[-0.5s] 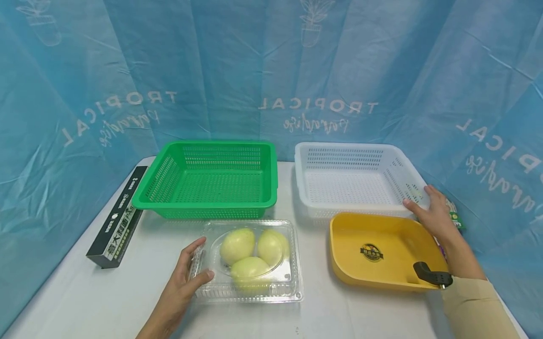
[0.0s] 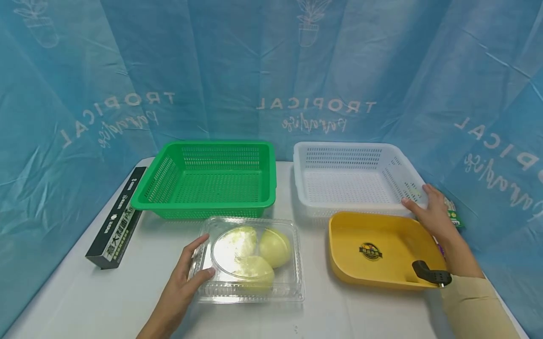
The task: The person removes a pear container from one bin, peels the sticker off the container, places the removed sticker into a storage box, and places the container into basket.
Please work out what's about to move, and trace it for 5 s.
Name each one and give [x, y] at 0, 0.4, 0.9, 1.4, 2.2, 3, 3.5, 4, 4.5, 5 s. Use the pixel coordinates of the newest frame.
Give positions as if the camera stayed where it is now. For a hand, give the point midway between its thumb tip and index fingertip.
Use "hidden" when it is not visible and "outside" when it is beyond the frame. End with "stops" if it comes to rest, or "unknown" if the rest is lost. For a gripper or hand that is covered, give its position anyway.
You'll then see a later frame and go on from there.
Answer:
clear plastic container of pears: [250, 260] [253, 258] [253, 258] [256, 248] [288, 210] [329, 182] [342, 176] [349, 172] stops
left hand: [206, 249] [209, 247] [210, 248] [208, 235] [238, 197] [280, 169] [297, 161] [308, 156] [316, 155] [319, 158]

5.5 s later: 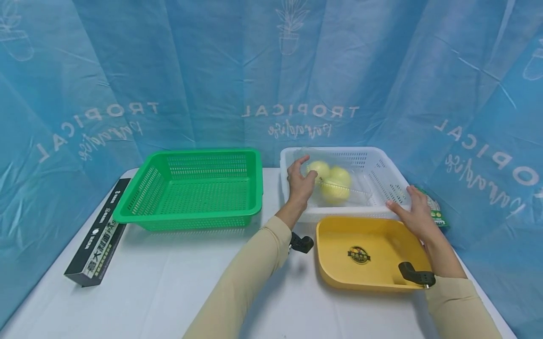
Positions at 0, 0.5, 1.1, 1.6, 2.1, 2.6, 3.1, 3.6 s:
left hand: [306, 164] [308, 169] [308, 177] [307, 178] [305, 177] [306, 178] [305, 182] [298, 187]
right hand: [390, 194] [391, 193] [391, 193] [391, 193] [391, 193] [391, 194] [392, 190] [385, 184]

